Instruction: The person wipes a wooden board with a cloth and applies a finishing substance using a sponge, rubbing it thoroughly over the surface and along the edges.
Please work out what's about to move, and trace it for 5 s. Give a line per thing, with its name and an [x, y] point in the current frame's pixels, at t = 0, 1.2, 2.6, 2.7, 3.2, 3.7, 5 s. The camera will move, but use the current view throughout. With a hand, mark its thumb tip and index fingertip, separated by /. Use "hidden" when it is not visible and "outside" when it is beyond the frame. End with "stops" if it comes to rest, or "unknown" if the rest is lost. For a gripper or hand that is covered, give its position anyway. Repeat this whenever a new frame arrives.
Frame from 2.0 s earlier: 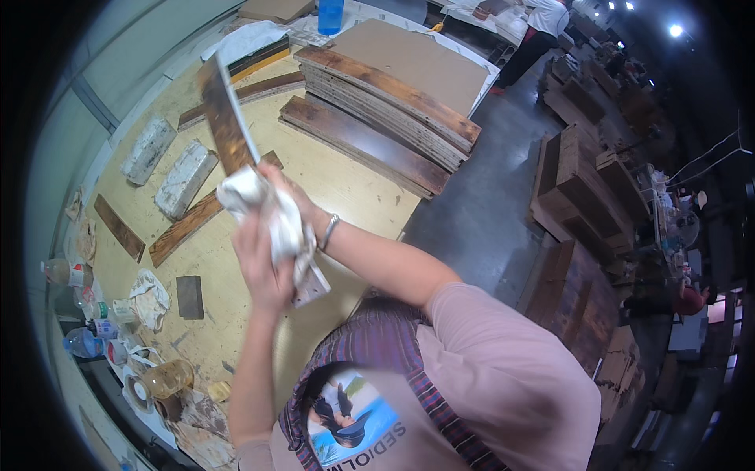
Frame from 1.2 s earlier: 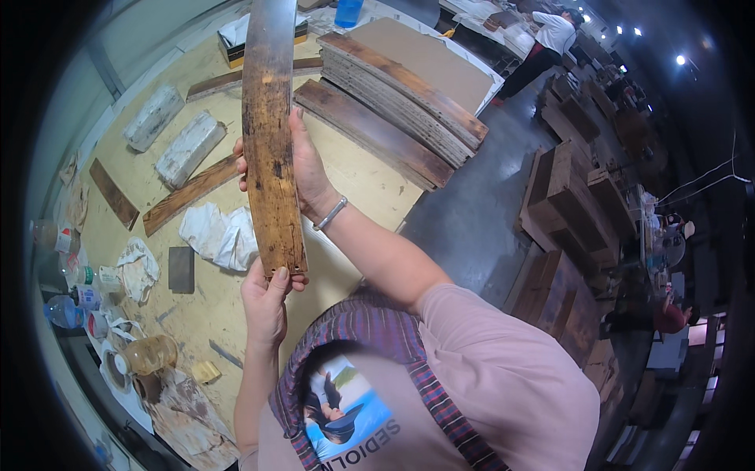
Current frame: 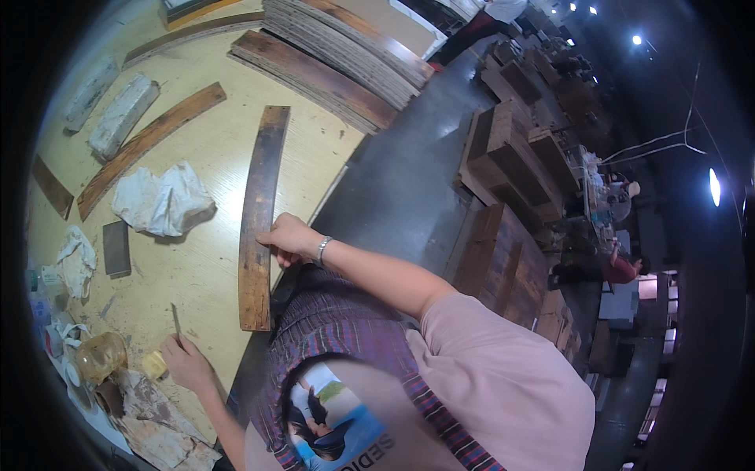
thin metal scraper blade: [176, 321] [273, 324] [244, 315] [266, 317] [269, 313] [271, 301] [219, 350]
left hand: [180, 338]/[177, 338] [272, 331]/[272, 331] [246, 328]/[244, 327] [260, 329]/[259, 328] [268, 329]/[265, 325] [267, 316]/[264, 314] [228, 361]/[223, 360]
right hand: [263, 240]/[275, 251] [238, 239]/[241, 236] [236, 236]/[240, 234] [236, 236]/[239, 233] [237, 234]/[239, 229] [256, 201]/[276, 169] [268, 227]/[242, 231]

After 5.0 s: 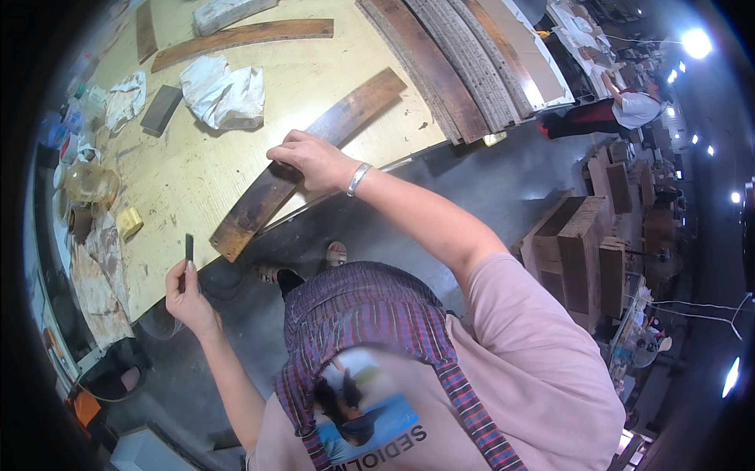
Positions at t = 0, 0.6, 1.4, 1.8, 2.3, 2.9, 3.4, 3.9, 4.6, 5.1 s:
dark stained wooden board: [301, 155] [294, 163] [293, 163] [294, 161] [304, 153] [317, 154] [256, 80] [240, 41] [246, 11] [246, 11]
thin metal scraper blade: [189, 251] [226, 241] [238, 258] [222, 258] [188, 187] stops
yellow sponge: [130, 221] [130, 221] [130, 221] [130, 221] [130, 221] [132, 221] [140, 215] [160, 197] [156, 179] [180, 179]
left hand: [189, 265]/[186, 261] [223, 257]/[220, 252] [229, 262]/[224, 261] [223, 263]/[221, 260] [252, 250]/[234, 212] [135, 234]/[124, 211] [129, 220]/[140, 198] [163, 203]/[140, 169] [138, 192]/[136, 166] [187, 203]/[160, 167]
right hand: [301, 170]/[273, 158] [264, 162]/[270, 161] [265, 159]/[272, 160] [266, 160]/[273, 160] [281, 224]/[293, 233] [297, 185]/[294, 159] [232, 92]/[235, 84] [217, 54]/[218, 51] [228, 23]/[209, 35] [229, 23]/[218, 25]

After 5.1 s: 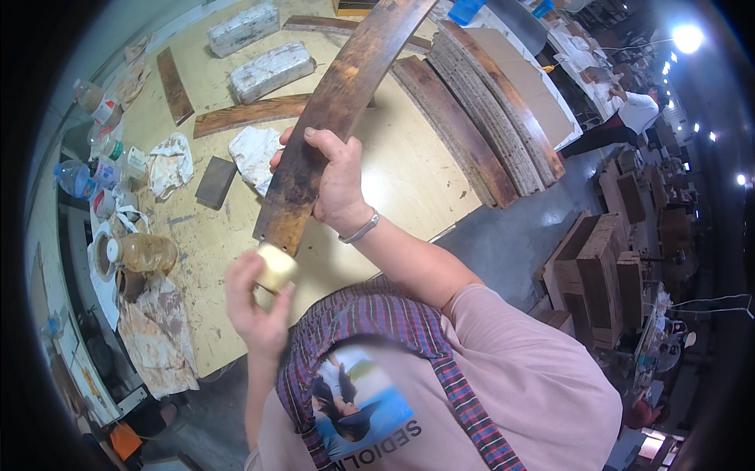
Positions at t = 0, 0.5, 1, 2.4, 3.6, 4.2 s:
dark stained wooden board: [328, 118] [328, 121] [327, 117] [296, 112] [301, 99] [289, 101]
yellow sponge: [274, 267] [280, 279] [231, 252] [216, 327] stops
left hand: [286, 289]/[258, 261] [275, 298]/[276, 278] [236, 277]/[237, 255] [164, 357]/[160, 366] [124, 308]/[120, 308] [112, 296]/[110, 296]
right hand: [314, 130]/[298, 128] [316, 130]/[301, 116] [315, 127]/[300, 117] [329, 169]/[319, 151] [339, 175]/[329, 159] [335, 180]/[325, 168]

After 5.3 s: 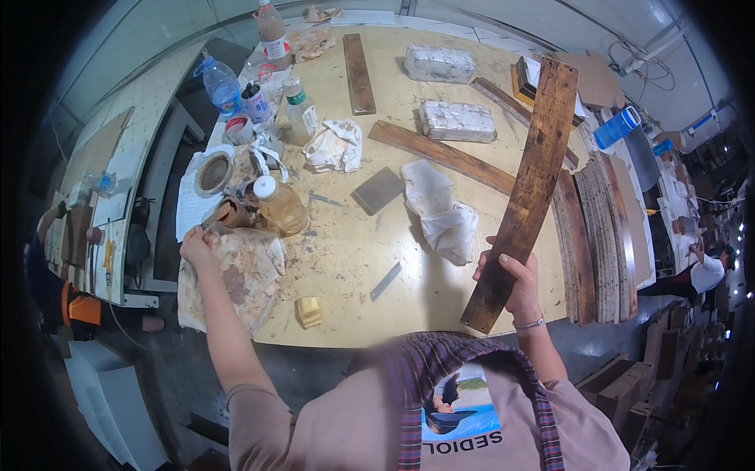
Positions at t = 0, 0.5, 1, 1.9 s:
dark stained wooden board: [531, 198] [477, 220] [481, 220] [455, 224]
yellow sponge: [309, 311] [309, 311] [309, 311] [276, 287]
left hand: [199, 226]/[199, 225] [199, 219]/[197, 216] [204, 218]/[200, 216] [211, 213]/[208, 211]
right hand: [505, 256]/[491, 241] [475, 251]/[466, 254] [483, 243]/[491, 246] [275, 287]/[277, 269]

